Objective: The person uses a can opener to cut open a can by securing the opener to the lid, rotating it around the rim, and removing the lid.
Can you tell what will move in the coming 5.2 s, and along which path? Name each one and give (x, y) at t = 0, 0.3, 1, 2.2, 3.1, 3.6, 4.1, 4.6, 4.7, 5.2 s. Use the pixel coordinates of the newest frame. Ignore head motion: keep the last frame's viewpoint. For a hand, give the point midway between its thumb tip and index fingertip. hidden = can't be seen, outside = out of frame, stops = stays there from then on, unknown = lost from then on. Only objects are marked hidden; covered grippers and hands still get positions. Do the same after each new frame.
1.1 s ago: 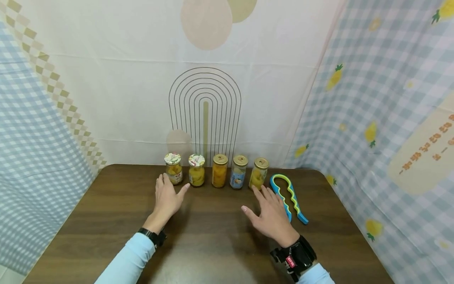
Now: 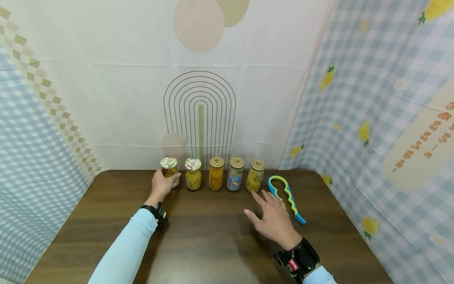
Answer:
glass jar of yellow fruit with white label: (171, 174) (171, 174) (169, 176) (185, 207) (192, 218) (197, 220) (203, 217) (217, 212) (218, 210) (217, 206)
white patterned jar lid: (169, 163) (169, 162) (167, 164) (182, 193) (190, 204) (195, 207) (203, 203) (218, 198) (219, 197) (222, 190)
blue and green jar opener: (285, 198) (285, 198) (285, 198) (283, 196) (283, 197) (293, 194) (293, 176) (244, 176) (237, 178) (222, 189)
left hand: (174, 170) (174, 169) (173, 169) (191, 196) (199, 208) (205, 211) (211, 207) (222, 201) (223, 199) (225, 197)
right hand: (250, 201) (250, 201) (265, 206) (283, 212) (288, 215) (300, 211) (300, 199) (261, 201) (256, 202) (244, 211)

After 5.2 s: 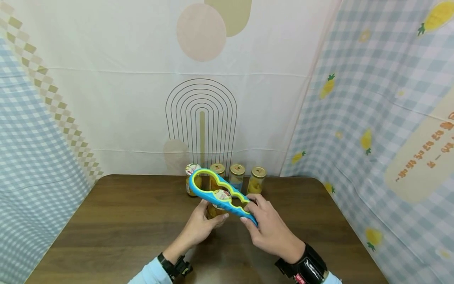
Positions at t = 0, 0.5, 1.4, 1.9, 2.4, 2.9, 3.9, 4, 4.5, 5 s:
glass jar of yellow fruit with white label: (216, 212) (214, 214) (211, 217) (213, 218) (212, 226) (210, 226) (204, 225) (202, 224) (193, 221) (186, 214)
white patterned jar lid: (222, 196) (220, 198) (217, 200) (219, 202) (220, 209) (218, 212) (230, 202) (233, 201) (239, 202) (238, 203)
blue and green jar opener: (221, 195) (219, 198) (216, 201) (217, 203) (216, 210) (215, 214) (226, 201) (230, 201) (236, 201) (235, 203)
left hand: (225, 203) (223, 205) (223, 208) (224, 208) (225, 214) (223, 219) (214, 219) (212, 219) (203, 217) (194, 208)
right hand: (243, 217) (243, 220) (237, 219) (237, 207) (239, 210) (237, 212) (246, 207) (249, 207) (254, 209) (253, 210)

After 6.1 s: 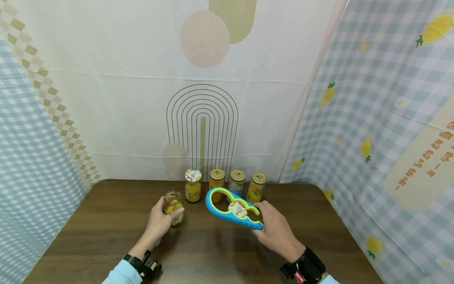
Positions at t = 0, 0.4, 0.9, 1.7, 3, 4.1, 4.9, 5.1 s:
glass jar of yellow fruit with white label: (175, 207) (172, 198) (169, 186) stops
white patterned jar lid: (238, 210) (238, 210) (240, 210) (236, 212) (228, 206) (219, 210) stops
blue and green jar opener: (234, 208) (235, 208) (237, 208) (233, 210) (226, 205) (216, 209) stops
left hand: (181, 202) (179, 193) (173, 181) (174, 182) (201, 225) (219, 202) stops
right hand: (253, 217) (254, 217) (255, 217) (252, 219) (245, 212) (236, 212) stops

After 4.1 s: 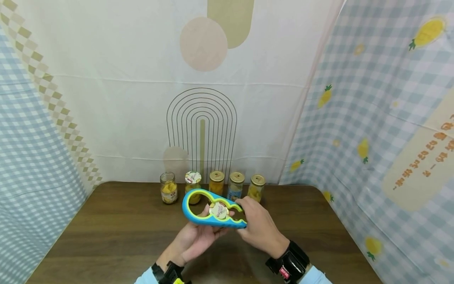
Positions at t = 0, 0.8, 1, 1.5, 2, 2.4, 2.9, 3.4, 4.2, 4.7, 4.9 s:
white patterned jar lid: (219, 211) (217, 212) (216, 212) (197, 222) (187, 230) (177, 235) (171, 239) (168, 228) (166, 211) stops
blue and green jar opener: (216, 210) (214, 212) (213, 212) (229, 202) (232, 205) stops
left hand: (218, 203) (216, 205) (215, 204) (203, 217) (192, 226) (182, 235) (170, 243) (168, 231) (168, 212) stops
right hand: (235, 213) (233, 215) (232, 214) (249, 208) stops

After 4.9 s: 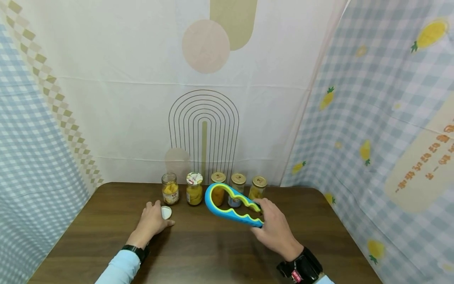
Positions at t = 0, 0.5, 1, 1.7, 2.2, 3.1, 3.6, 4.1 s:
blue and green jar opener: (233, 206) (239, 206) (241, 209) (243, 207) stops
left hand: (168, 211) (177, 223) (186, 232) (191, 229) (190, 218) (193, 197) (198, 187) (199, 188)
right hand: (252, 212) (256, 213) (258, 215) (260, 215) stops

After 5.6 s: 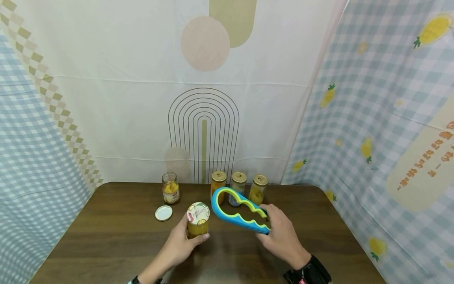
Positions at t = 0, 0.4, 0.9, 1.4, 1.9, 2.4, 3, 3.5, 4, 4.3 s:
glass jar of yellow fruit: (199, 228) (209, 229) (216, 232) (215, 235) (216, 238) (217, 240) (219, 247) (219, 250) (219, 247) (213, 242)
white patterned jar lid: (199, 213) (211, 213) (218, 214) (218, 218) (221, 220) (222, 222) (222, 228) (223, 227) (225, 226) (233, 216)
blue and green jar opener: (240, 211) (228, 211) (216, 213) (215, 216) (217, 218) (218, 222) (219, 228) (220, 226) (221, 225) (229, 214)
left hand: (204, 220) (216, 222) (221, 222) (220, 225) (223, 228) (225, 231) (227, 238) (227, 241) (225, 238) (219, 236)
right hand: (258, 219) (248, 218) (238, 217) (237, 219) (239, 222) stops

